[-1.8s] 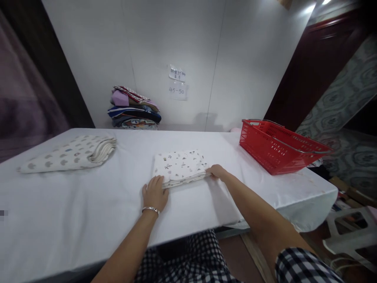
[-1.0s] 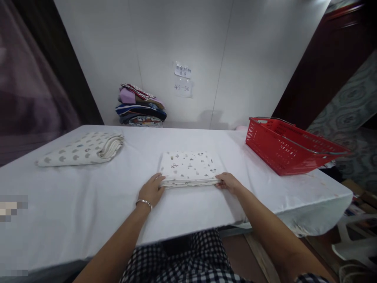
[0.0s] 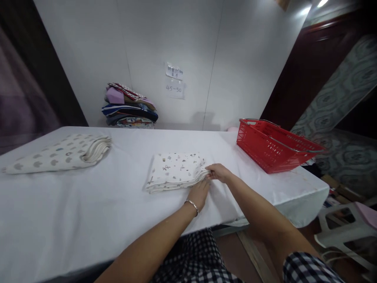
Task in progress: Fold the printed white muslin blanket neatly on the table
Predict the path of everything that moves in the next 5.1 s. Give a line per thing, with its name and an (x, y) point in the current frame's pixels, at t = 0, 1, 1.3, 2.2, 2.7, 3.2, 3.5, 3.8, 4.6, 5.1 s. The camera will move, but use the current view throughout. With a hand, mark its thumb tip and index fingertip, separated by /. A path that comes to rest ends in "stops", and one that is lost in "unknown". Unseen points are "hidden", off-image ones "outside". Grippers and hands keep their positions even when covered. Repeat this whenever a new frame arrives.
left hand: (204, 191)/(209, 186) (204, 188)/(207, 187) (206, 185)/(207, 185) (206, 191)/(206, 191) (205, 192)/(207, 192) (200, 193)/(203, 189) (161, 191)/(158, 178) (153, 190)/(151, 180) (146, 184)/(148, 177) (198, 196)/(199, 182)
right hand: (206, 168)/(206, 169) (207, 178)/(210, 178) (207, 175)/(210, 177) (206, 182)/(210, 182) (207, 181)/(210, 182) (208, 177)/(209, 178) (208, 169)/(207, 168) (207, 163)/(206, 162) (207, 166)/(207, 163) (204, 165)/(204, 163)

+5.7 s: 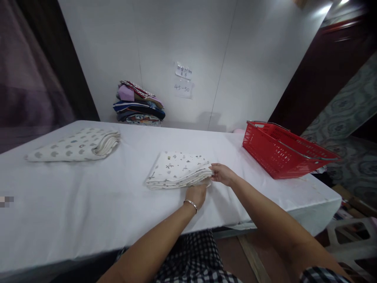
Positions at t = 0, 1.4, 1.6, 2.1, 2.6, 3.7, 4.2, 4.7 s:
white muslin blanket with small plant prints: (180, 169) (181, 171) (183, 171) (185, 169) (183, 170) (199, 165) (189, 179) (184, 187)
left hand: (204, 188)/(206, 187) (199, 191)/(201, 189) (173, 183)/(173, 176) (175, 191)/(179, 176) (189, 181)/(195, 169) (199, 165)/(201, 161) (194, 163)/(198, 160) (177, 164)/(170, 163)
right hand: (209, 169)/(209, 167) (210, 183)/(208, 183) (210, 185)/(207, 180) (213, 172)/(216, 166) (215, 172)/(216, 167) (207, 171)/(205, 150) (223, 159)/(217, 145) (202, 157)/(203, 153)

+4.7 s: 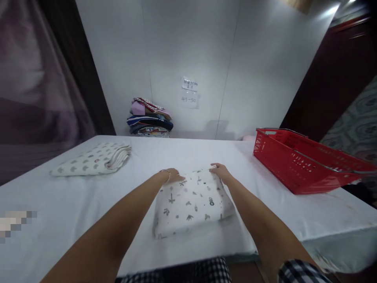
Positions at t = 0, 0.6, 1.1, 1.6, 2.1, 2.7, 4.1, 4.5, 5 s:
white muslin blanket with small plant prints: (192, 202) (190, 203) (191, 205) (192, 204) (190, 204) (189, 202) (195, 198) (192, 199) (183, 193)
left hand: (184, 177)/(178, 175) (174, 173)/(171, 181) (190, 174)/(187, 174) (188, 171)/(185, 178) (188, 171)/(186, 178) (184, 170)/(182, 175) (189, 187)/(182, 178) (178, 177)/(177, 176) (158, 185)/(157, 190)
right hand: (210, 169)/(211, 165) (210, 168)/(210, 170) (210, 168)/(210, 171) (209, 168)/(210, 171) (189, 184)/(190, 173) (190, 184)/(190, 173) (217, 190)/(219, 181) (224, 206)/(227, 194) (207, 169)/(205, 163)

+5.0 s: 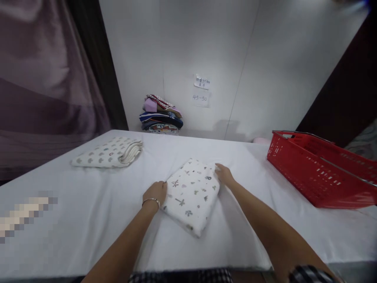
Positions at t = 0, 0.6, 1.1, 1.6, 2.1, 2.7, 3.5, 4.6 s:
white muslin blanket with small plant prints: (191, 193) (199, 194) (203, 188) (208, 183) stops
left hand: (167, 183)/(166, 188) (175, 201)/(172, 192) (214, 221)/(214, 214) (172, 177)/(172, 175) (173, 178)/(173, 179) (172, 178)/(173, 178) (171, 178)/(174, 178) (172, 178)/(173, 182)
right hand: (217, 170)/(216, 163) (218, 192)/(222, 180) (215, 173)/(212, 167) (195, 189)/(190, 187) (178, 180)/(180, 181) (177, 176)/(177, 180) stops

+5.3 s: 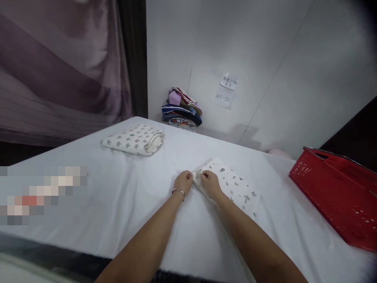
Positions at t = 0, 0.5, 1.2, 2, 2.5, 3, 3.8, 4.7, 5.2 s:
right hand: (202, 175)/(201, 178) (201, 174)/(200, 178) (198, 175)/(199, 177) (200, 176)/(200, 179) (199, 178)/(199, 179) stops

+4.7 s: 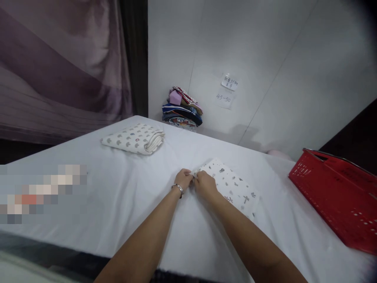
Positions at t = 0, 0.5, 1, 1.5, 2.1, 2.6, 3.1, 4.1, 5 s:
right hand: (196, 179)/(197, 179) (197, 178)/(199, 177) (200, 176)/(201, 175) (199, 176)/(200, 175) (199, 179)/(200, 177) (203, 175)/(203, 173) (198, 180)/(197, 176) (197, 183)/(194, 174) (197, 174)/(196, 178)

